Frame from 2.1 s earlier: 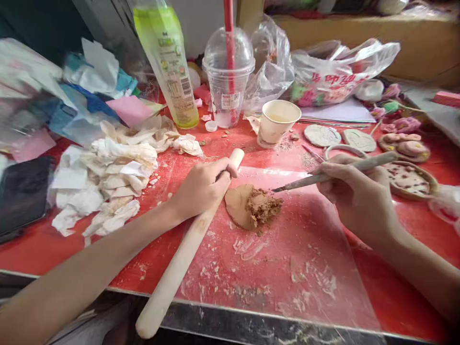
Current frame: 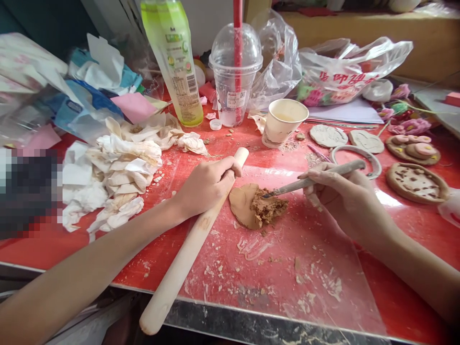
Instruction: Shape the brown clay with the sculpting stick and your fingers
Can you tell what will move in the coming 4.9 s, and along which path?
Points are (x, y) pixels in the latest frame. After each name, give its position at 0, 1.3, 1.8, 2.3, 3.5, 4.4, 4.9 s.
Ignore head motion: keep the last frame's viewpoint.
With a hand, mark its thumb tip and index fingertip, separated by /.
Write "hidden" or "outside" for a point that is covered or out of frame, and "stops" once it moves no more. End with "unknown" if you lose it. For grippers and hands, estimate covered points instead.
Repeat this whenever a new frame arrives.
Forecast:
grey sculpting stick: (315, 180) (322, 247) (340, 221) hidden (334, 193) (339, 183) (317, 191)
right hand: (308, 172)/(307, 181) (307, 247)/(303, 251) (316, 216)/(320, 223) unknown

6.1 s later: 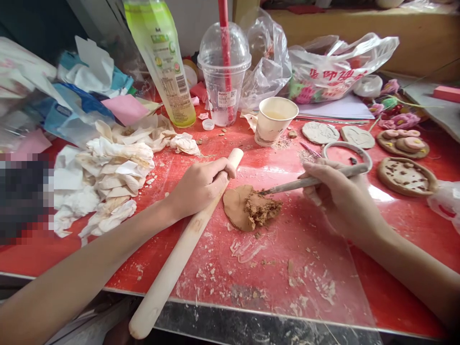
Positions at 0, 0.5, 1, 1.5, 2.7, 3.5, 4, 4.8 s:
grey sculpting stick: (314, 180) (326, 175) (318, 183) (312, 187) (323, 185) (322, 179) (353, 182) (324, 171)
left hand: (225, 174)/(232, 180) (225, 174)/(232, 180) (224, 174)/(231, 180) (225, 175)/(231, 180) (225, 174)/(232, 180) (225, 174)/(232, 180) (242, 204)/(255, 201) (239, 198)/(249, 201)
right hand: (305, 165)/(314, 186) (314, 160)/(323, 181) (308, 165)/(313, 185) (302, 169)/(308, 189) (311, 168)/(315, 178) (313, 168)/(315, 179) (345, 169)/(336, 189) (329, 151)/(329, 170)

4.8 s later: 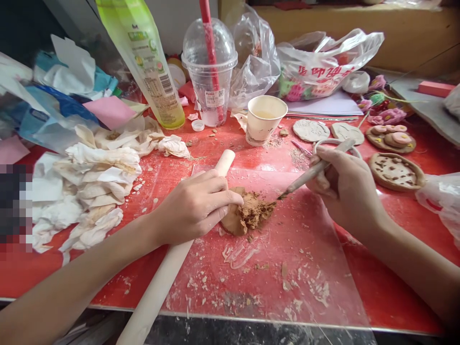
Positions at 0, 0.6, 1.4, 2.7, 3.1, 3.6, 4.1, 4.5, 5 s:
grey sculpting stick: (314, 171) (301, 176) (300, 176) (385, 138) (321, 160) (317, 161) (317, 162) stops
small brown clay lump: hidden hidden hidden hidden hidden hidden (235, 189) (228, 175) hidden
left hand: (229, 203)/(240, 204) (228, 200)/(237, 203) (228, 200)/(235, 204) (232, 215)/(245, 189) (244, 242)/(266, 196) (243, 211)/(264, 212) (223, 192)/(243, 193) (239, 193)/(247, 198) (242, 219)/(255, 231)
right hand: (319, 150)/(319, 170) (297, 160)/(297, 177) (300, 159)/(296, 176) (396, 114)/(383, 142) (339, 137)/(335, 150) (327, 142)/(327, 152) (321, 146)/(323, 157) (317, 146)/(319, 157) (314, 146)/(320, 159)

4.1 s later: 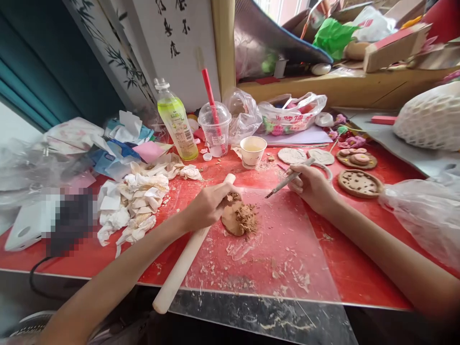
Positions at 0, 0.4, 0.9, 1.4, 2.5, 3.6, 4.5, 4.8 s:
small brown clay lump: (232, 197) (227, 188) hidden hidden hidden (219, 204) hidden hidden
left hand: (225, 199)/(238, 199) (234, 198)/(240, 202) (236, 215)/(245, 223) (245, 212)/(249, 212) (235, 193)/(237, 201) (225, 210)/(235, 211) (228, 211)/(232, 215) (230, 188)/(208, 216)

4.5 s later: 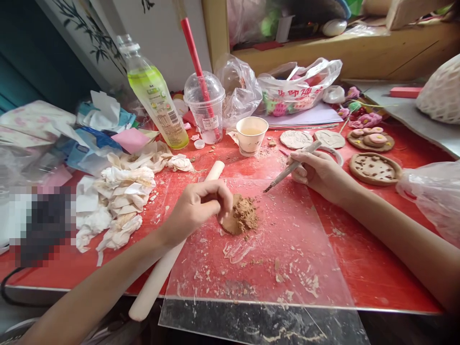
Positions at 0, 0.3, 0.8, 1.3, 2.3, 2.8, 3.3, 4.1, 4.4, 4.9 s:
small brown clay lump: hidden hidden hidden hidden (189, 194) (188, 191) (188, 188) (231, 199) (228, 199) (230, 205)
left hand: (222, 210)/(227, 216) (223, 182)/(197, 218) (219, 177)/(202, 211) (238, 234)/(240, 232) (195, 192)/(197, 185) (197, 203)/(185, 207) (193, 164)/(204, 166) (236, 204)/(245, 195) (229, 209)/(230, 191) (228, 218)/(230, 202)

